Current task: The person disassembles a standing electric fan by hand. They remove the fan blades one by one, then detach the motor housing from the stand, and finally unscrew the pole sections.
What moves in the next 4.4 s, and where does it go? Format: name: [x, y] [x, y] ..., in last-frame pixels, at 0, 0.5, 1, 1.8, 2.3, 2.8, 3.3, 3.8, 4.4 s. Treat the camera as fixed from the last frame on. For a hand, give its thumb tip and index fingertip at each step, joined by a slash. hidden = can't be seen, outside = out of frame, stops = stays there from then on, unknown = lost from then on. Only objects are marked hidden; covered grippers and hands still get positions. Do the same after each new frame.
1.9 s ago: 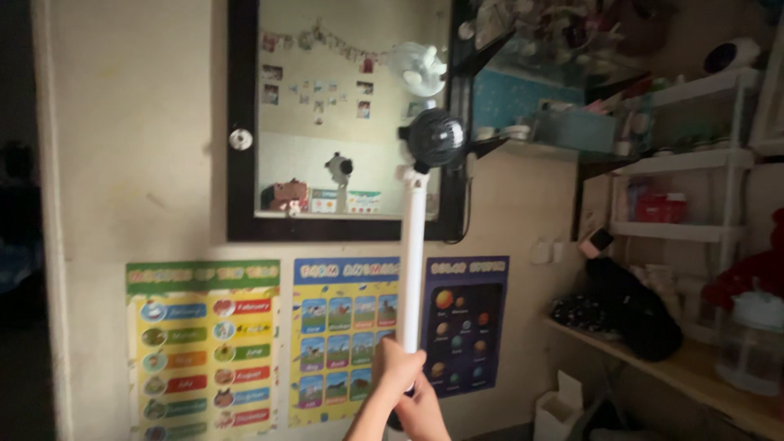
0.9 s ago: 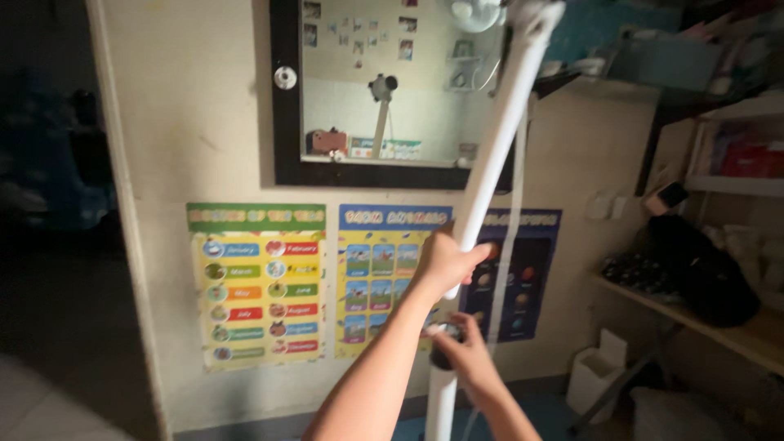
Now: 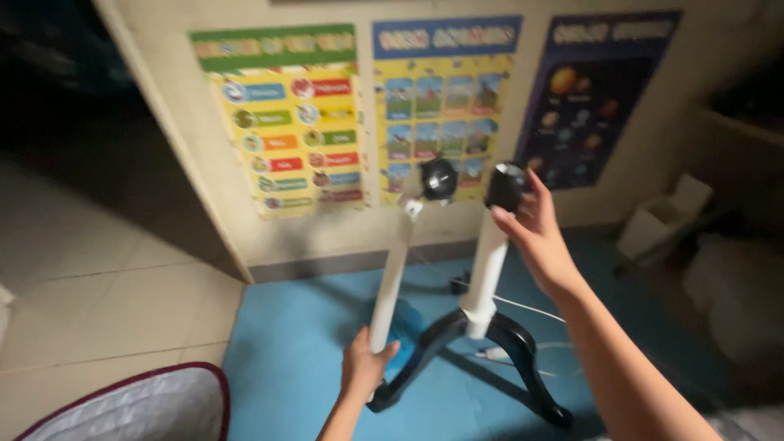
white upper pole with black fan motor and cord: [396, 263] [379, 321] [362, 333] [375, 311] stops
white lower pole with leg hub: [486, 269] [481, 269] [476, 267] [490, 255] [558, 228] [565, 234] [559, 239] stops
black pole locking collar: [506, 187] [500, 192] [493, 194] [506, 175] [612, 143] [617, 161] stops
curved black stand leg: [524, 361] [507, 351] [485, 326] [517, 317] [532, 313] [542, 331] [560, 330] [554, 330] [548, 334]
curved black stand leg: [462, 285] [456, 281] [448, 275] [456, 273] [467, 265] [477, 272] [488, 269] [479, 269] [469, 278]
curved black stand leg: [419, 353] [417, 334] [402, 314] [427, 320] [418, 338] [430, 337] [452, 325] [448, 328] [447, 333]
left hand: [401, 339]/[382, 333] [393, 384]/[378, 386] [359, 402]/[339, 393] [453, 333]/[443, 308] [481, 322]/[468, 310] [477, 325]/[473, 306] [484, 332]/[480, 312] [485, 327]/[478, 311] [481, 333]/[472, 320]
right hand: [503, 218]/[531, 177] [490, 216]/[506, 194] [484, 219]/[499, 198] [463, 285]/[474, 272] [499, 265]/[509, 263] [502, 272]/[513, 270] [505, 276]/[515, 272] [502, 275]/[512, 273] [502, 279]/[511, 277]

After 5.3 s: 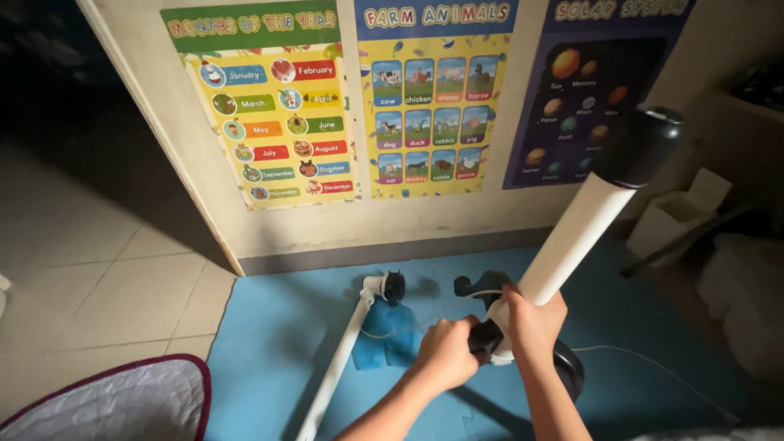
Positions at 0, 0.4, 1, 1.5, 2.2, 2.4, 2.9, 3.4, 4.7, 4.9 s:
white lower pole with leg hub: [567, 249] [559, 253] [505, 238] [477, 219] [482, 185] [475, 182] [474, 146] [493, 154] [453, 208] [451, 213]
black pole locking collar: [639, 147] [634, 161] [539, 131] [499, 91] [521, 60] [509, 52] [499, 25] [519, 22] [477, 58] [465, 77]
curved black stand leg: [568, 367] [567, 367] [545, 367] [527, 367] [507, 372] [506, 375] [500, 401] [431, 378] hidden hidden
curved black stand leg: [481, 285] [477, 279] [453, 269] hidden hidden hidden hidden hidden [498, 359] [509, 379]
curved black stand leg: [441, 364] [440, 374] hidden hidden [358, 346] [357, 346] [361, 310] [370, 308] [360, 314] [367, 328]
left hand: [489, 355]/[481, 336] [482, 354]/[476, 331] [500, 339]/[480, 279] [484, 291]/[468, 257] [481, 245]/[464, 232] [475, 242]/[458, 229] [479, 216]/[457, 196] [506, 230]/[487, 193] [459, 278]/[449, 229] [473, 272]/[451, 233]
right hand: [507, 289]/[519, 286] [501, 290]/[513, 286] [481, 294]/[497, 267] [483, 325]/[499, 318] [465, 323]/[484, 302] [462, 321]/[481, 302] [462, 345]/[479, 331] [447, 336]/[448, 331] [479, 290]/[478, 300] [476, 293]/[483, 318]

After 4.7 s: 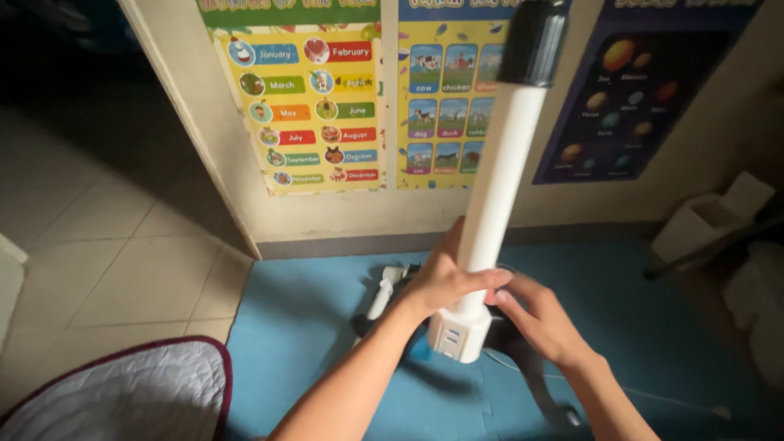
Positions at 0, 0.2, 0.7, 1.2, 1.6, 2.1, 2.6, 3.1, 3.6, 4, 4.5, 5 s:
white lower pole with leg hub: [495, 202] [492, 207] [497, 215] [495, 203] [495, 202] [474, 210] [478, 202] [478, 188] [486, 190] [488, 124] [480, 172] [474, 218]
black pole locking collar: [535, 42] [519, 62] [537, 74] [531, 55] [527, 63] [499, 71] [502, 61] [509, 45] [518, 58] [516, 42] [515, 22] [503, 90]
curved black stand leg: [529, 361] [538, 403] [522, 419] outside outside outside [557, 422] [550, 427] [533, 419] [489, 396] [427, 381] [432, 364]
curved black stand leg: [392, 306] [397, 321] [393, 316] [403, 313] [401, 321] [397, 323] [398, 314] [398, 298] [393, 304] [411, 234] [401, 275] [393, 311]
left hand: [499, 275]/[488, 224] [513, 271]/[489, 228] [500, 266]/[483, 233] [502, 256]/[484, 227] [502, 256]/[484, 231] [492, 258]/[478, 235] [489, 251]/[474, 229] [488, 242]/[470, 219] [491, 245]/[474, 222] [505, 162]/[482, 136] [493, 227]/[475, 194] [493, 268]/[469, 239]
right hand: [512, 289]/[509, 299] [509, 292]/[513, 318] [499, 303]/[502, 329] [500, 302]/[502, 311] [502, 302]/[503, 317] [494, 303]/[501, 324] [491, 298]/[494, 316] [490, 294]/[494, 313] [490, 297]/[493, 317] [447, 339]/[461, 347] [412, 329]/[415, 310] [470, 342]/[484, 334]

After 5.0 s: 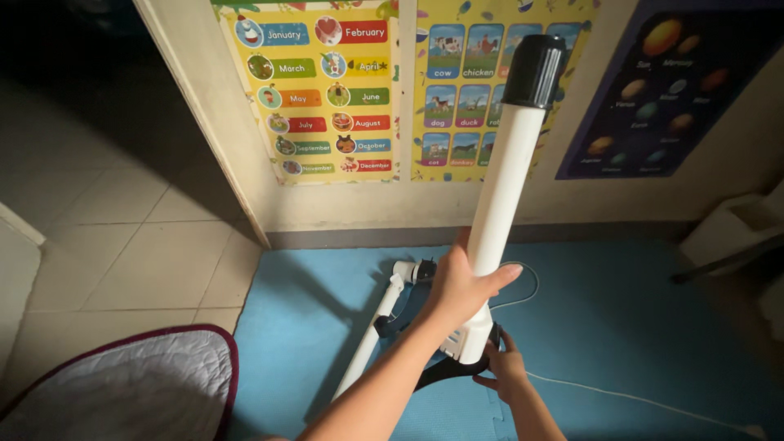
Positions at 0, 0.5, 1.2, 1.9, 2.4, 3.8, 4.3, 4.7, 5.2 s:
white lower pole with leg hub: [496, 214] [489, 229] [581, 254] [603, 260] [615, 260] [452, 360] [443, 361] [447, 351] [456, 345]
black pole locking collar: [534, 72] [519, 103] [660, 106] [689, 111] [722, 115] [465, 302] [461, 298] [474, 286] [545, 265]
curved black stand leg: [447, 370] [445, 392] stops
curved black stand leg: [407, 312] [382, 331] [413, 375] [453, 389] [493, 334] [364, 325] outside stops
left hand: [517, 270]/[490, 237] [491, 263]/[477, 248] [503, 354]/[490, 301] [494, 402]/[485, 365] [497, 313]/[483, 281] [384, 324]/[382, 315] [429, 402]/[412, 375] [434, 439]/[421, 366] [418, 437]/[403, 357]
right hand: [485, 342]/[499, 333] [490, 329]/[486, 323] [534, 305]/[539, 288] [583, 288]/[575, 295] [565, 295]/[561, 298] [427, 375]/[448, 382] [458, 384]/[460, 391] [557, 349]/[547, 359] [553, 251]/[549, 248]

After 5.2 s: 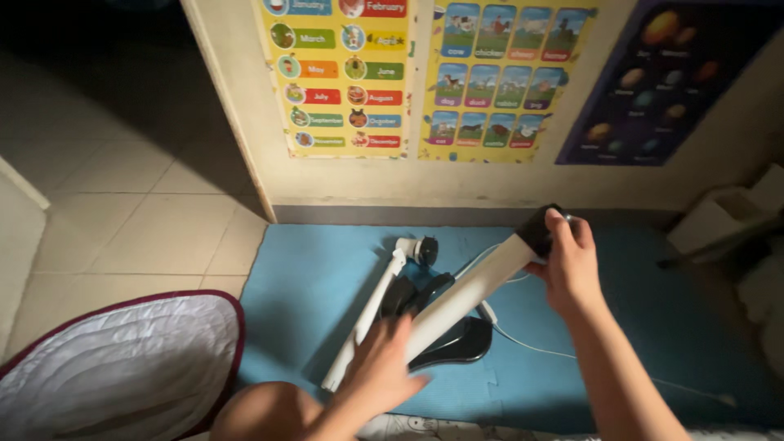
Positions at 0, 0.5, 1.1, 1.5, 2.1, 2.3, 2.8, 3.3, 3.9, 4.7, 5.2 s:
white lower pole with leg hub: [459, 298] [443, 302] [411, 291] [400, 294] [394, 295] [397, 291] [421, 286] [433, 305] [428, 316] [425, 308] [421, 309]
black pole locking collar: [544, 229] [542, 225] [540, 266] [532, 270] [517, 284] [472, 294] [517, 266] [567, 271] [539, 284] [538, 285] [544, 288]
left hand: [422, 376]/[411, 308] [439, 338]/[449, 301] [400, 313]/[415, 283] [388, 319]/[402, 292] [386, 322]/[402, 288] [400, 318]/[413, 282] [422, 302]/[434, 269] [443, 327]/[442, 284] [438, 337]/[443, 293] [441, 330]/[442, 289] [446, 322]/[446, 287]
right hand: [553, 214]/[547, 215] [561, 221]/[554, 195] [545, 270]/[536, 256] [544, 280]/[532, 258] [546, 300]/[546, 247] [486, 341]/[501, 273] [486, 304]/[548, 249] [559, 260]/[569, 252] [543, 284]/[544, 275] [539, 285]/[531, 282] [543, 285]/[537, 281]

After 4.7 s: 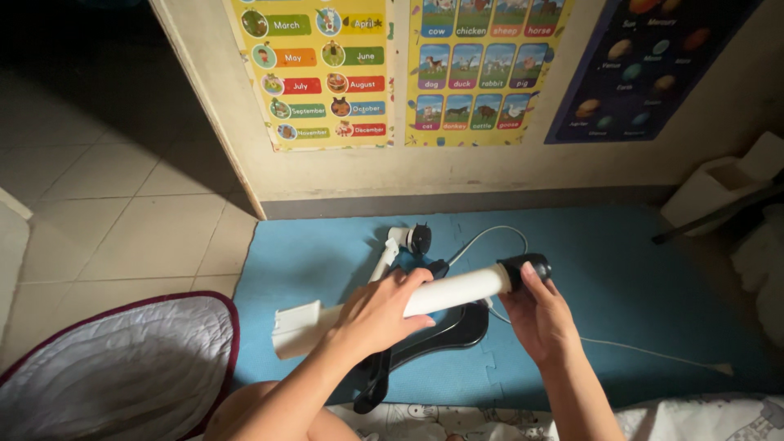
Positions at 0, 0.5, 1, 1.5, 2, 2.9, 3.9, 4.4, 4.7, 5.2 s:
white lower pole with leg hub: [413, 301] [408, 302] [409, 315] [406, 318] [402, 307] [414, 301] [413, 328] [413, 328] [413, 328] [424, 324]
black pole locking collar: [524, 272] [529, 275] [525, 284] [531, 294] [549, 289] [496, 306] [454, 361] [451, 363] [451, 363] [470, 320]
left hand: [428, 323]/[427, 280] [433, 314]/[432, 278] [437, 315]/[430, 296] [427, 334]/[427, 296] [418, 317]/[414, 295] [437, 303]/[411, 286] [377, 310]/[367, 305] [305, 291]/[270, 276] [338, 307]/[309, 280] [428, 342]/[418, 300]
right hand: [526, 272]/[519, 270] [531, 272]/[525, 268] [531, 276]/[529, 273] [527, 279]/[524, 280] [564, 280]/[561, 278] [498, 300]/[511, 294] [458, 360]/[471, 345] [507, 329]/[522, 319] [493, 331]/[497, 318] [445, 370]/[464, 321]

